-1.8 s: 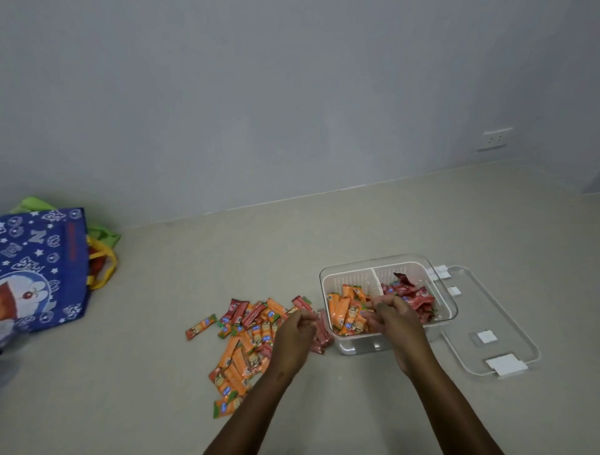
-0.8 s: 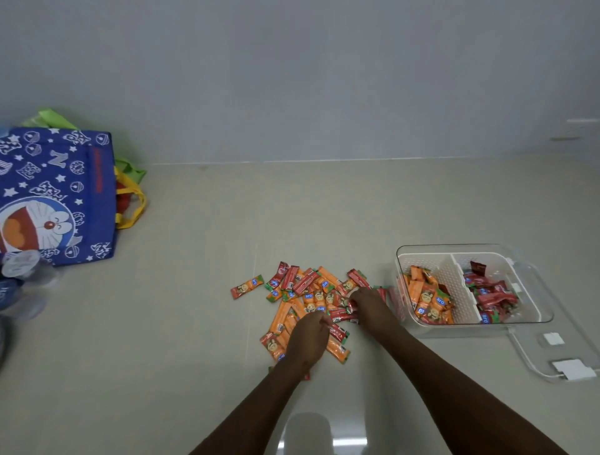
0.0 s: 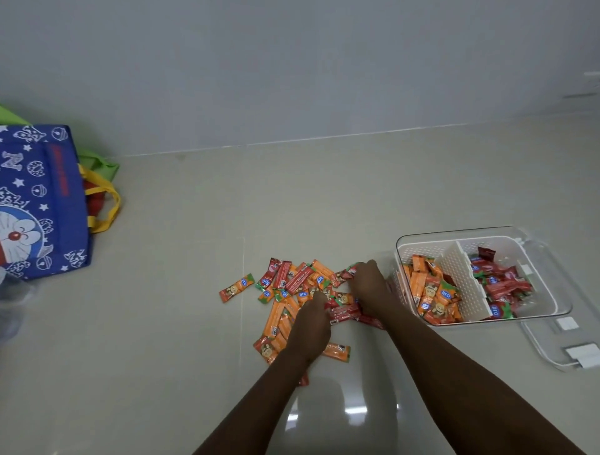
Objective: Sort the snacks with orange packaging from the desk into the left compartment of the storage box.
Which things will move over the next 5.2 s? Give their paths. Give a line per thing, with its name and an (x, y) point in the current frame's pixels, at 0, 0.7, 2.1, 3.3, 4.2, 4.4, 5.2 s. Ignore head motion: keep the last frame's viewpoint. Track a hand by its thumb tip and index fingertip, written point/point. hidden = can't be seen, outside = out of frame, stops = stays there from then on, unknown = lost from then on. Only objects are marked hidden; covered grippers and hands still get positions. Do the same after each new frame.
bunch of red snack packets: (328, 306) (319, 305) (281, 277) (241, 265) (339, 278) (394, 275) (517, 273)
bunch of red snack packets: (356, 275) (379, 290) (371, 301) (286, 259) (429, 315) (495, 289) (519, 299)
left hand: (328, 306)/(328, 305) (324, 305)/(319, 300) (297, 286)/(288, 274) (246, 264)/(248, 265) (348, 275)/(349, 275) (404, 274)/(405, 276) (532, 278)/(506, 277)
right hand: (357, 276)/(356, 275) (362, 302)/(362, 301) (370, 306)/(373, 300) (282, 260)/(284, 261) (418, 290)/(413, 291) (486, 274)/(482, 272) (577, 290)/(572, 287)

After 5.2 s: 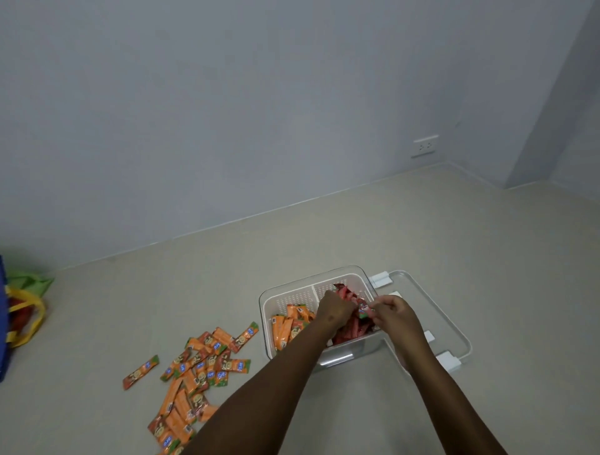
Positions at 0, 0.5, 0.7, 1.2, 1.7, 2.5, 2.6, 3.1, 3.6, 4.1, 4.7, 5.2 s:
bunch of orange snack packets: hidden (172, 431) (172, 431) (164, 446) (187, 441) (168, 424) (171, 425) (170, 379) (160, 375) (153, 372) (186, 429) (189, 396)
bunch of orange snack packets: hidden hidden hidden (209, 422) (220, 378) (221, 365) (225, 357) (214, 374) (200, 367) (198, 359) (193, 380) (232, 368)
left hand: (356, 303)/(346, 307) (268, 356)/(272, 351) (198, 402)/(203, 394) outside/(148, 451) (183, 453)/(181, 444) (165, 423)/(154, 432) (163, 422)/(160, 434) (164, 381)/(159, 383) (155, 372)/(154, 377) (146, 376)/(141, 375) (177, 440)/(177, 429) (183, 388)/(188, 391)
right hand: (373, 306)/(371, 304) (314, 335)/(314, 331) (256, 371)/(254, 371) (211, 425)/(213, 413) (217, 384)/(216, 390) (214, 364)/(220, 371) (214, 358)/(223, 361) (204, 370)/(206, 364) (191, 367)/(205, 360) (184, 365)/(191, 359) (187, 382)/(189, 379) (227, 358)/(225, 354)

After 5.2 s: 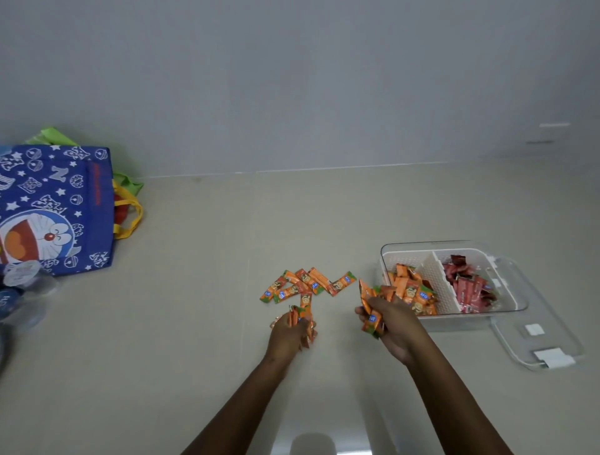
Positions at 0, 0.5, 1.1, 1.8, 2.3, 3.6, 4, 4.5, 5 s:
bunch of orange snack packets: (300, 324) (371, 306) (425, 292) hidden hidden hidden hidden hidden hidden
bunch of orange snack packets: (372, 310) (411, 289) hidden hidden hidden hidden hidden hidden hidden
bunch of orange snack packets: hidden (296, 332) (296, 332) (293, 331) (291, 330) (310, 315) (287, 291) (275, 283) (289, 292)
bunch of orange snack packets: hidden hidden hidden hidden (311, 293) (344, 275) (321, 278) (320, 273) (315, 273)
left hand: (308, 315)/(310, 319) (379, 295)/(376, 293) (440, 286)/(423, 283) (326, 307)/(332, 300) (274, 329)/(281, 327) (306, 315)/(304, 311) (293, 288)/(290, 287) (282, 283)/(271, 283) (297, 292)/(284, 290)
right hand: (368, 299)/(363, 295) (414, 291)/(407, 292) (479, 274)/(475, 269) (380, 286)/(377, 285) (304, 306)/(304, 301) (341, 275)/(345, 277) (321, 281)/(326, 280) (312, 271)/(311, 270) (316, 278)/(320, 276)

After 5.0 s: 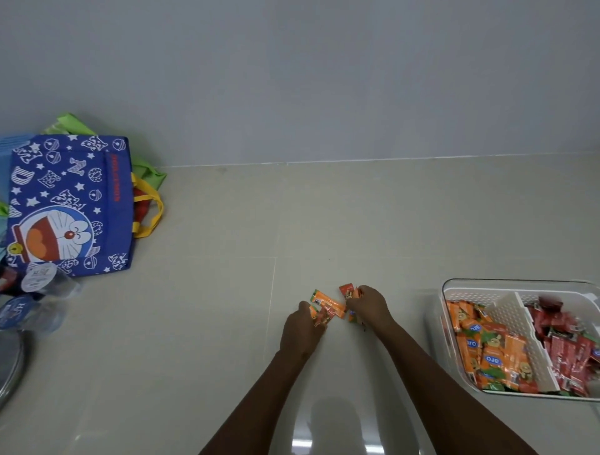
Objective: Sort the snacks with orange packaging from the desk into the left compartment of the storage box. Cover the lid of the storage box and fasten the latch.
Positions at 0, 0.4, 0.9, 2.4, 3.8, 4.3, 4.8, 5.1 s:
clear lid with white latches: outside outside outside outside outside (557, 344) (569, 351) (563, 346)
bunch of orange snack packets: (317, 315) (301, 312) (334, 320) hidden hidden hidden hidden hidden
bunch of orange snack packets: (350, 298) (325, 299) (389, 322) hidden hidden hidden hidden hidden
left hand: (326, 320)/(311, 314) (306, 311)/(302, 322) (339, 314)/(341, 308) outside outside (479, 320)/(458, 326) (480, 323)/(451, 312) (467, 325)/(437, 293)
right hand: (351, 304)/(356, 304) (322, 311)/(335, 298) (377, 306)/(378, 315) outside outside outside outside outside

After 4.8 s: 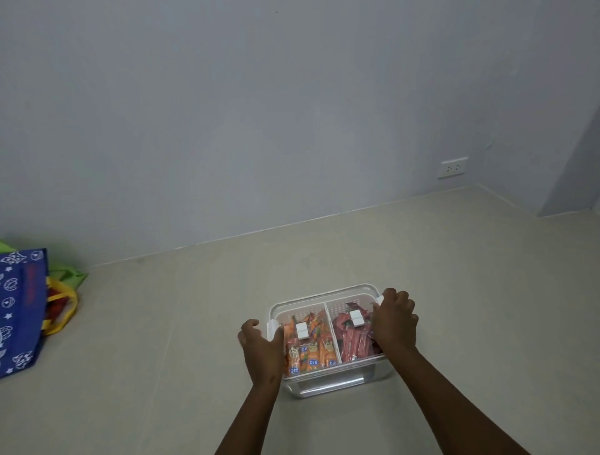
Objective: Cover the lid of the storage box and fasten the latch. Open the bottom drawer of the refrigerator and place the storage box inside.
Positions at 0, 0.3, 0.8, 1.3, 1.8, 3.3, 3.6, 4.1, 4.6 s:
clear lid with white latches: (329, 330) (332, 329) (334, 330) (335, 332) (329, 326) (365, 308) stops
left hand: (280, 327)/(262, 324) (279, 332)/(261, 315) (282, 327)/(272, 332) (282, 325)/(274, 328) (290, 337)/(289, 322) unknown
right hand: (376, 306)/(385, 300) (378, 300)/(386, 304) (376, 297)/(391, 305) (375, 295)/(387, 309) (370, 331)/(370, 313) unknown

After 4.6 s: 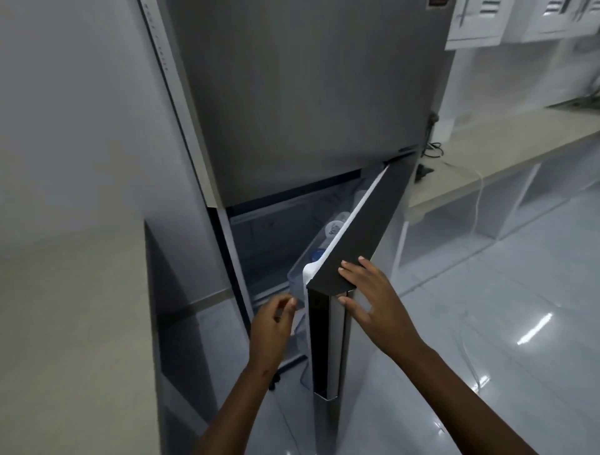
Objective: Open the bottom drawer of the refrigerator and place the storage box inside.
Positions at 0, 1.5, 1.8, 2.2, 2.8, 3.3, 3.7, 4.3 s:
clear divided storage box: outside outside outside outside outside outside (147, 391) (308, 306)
clear lid with white latches: outside outside outside outside outside outside (148, 388) (307, 305)
gray lower refrigerator door: (361, 281) (441, 279) stops
left hand: (293, 303)/(297, 299) (482, 353)/(480, 323) (313, 365)/(308, 341) outside outside outside (30, 429)/(18, 432) (271, 287)/(266, 294)
right hand: (340, 295)/(340, 266) (545, 330)/(545, 307) (335, 343)/(332, 310) outside/(38, 414) outside outside (162, 326)/(171, 331) (334, 266)/(341, 277)

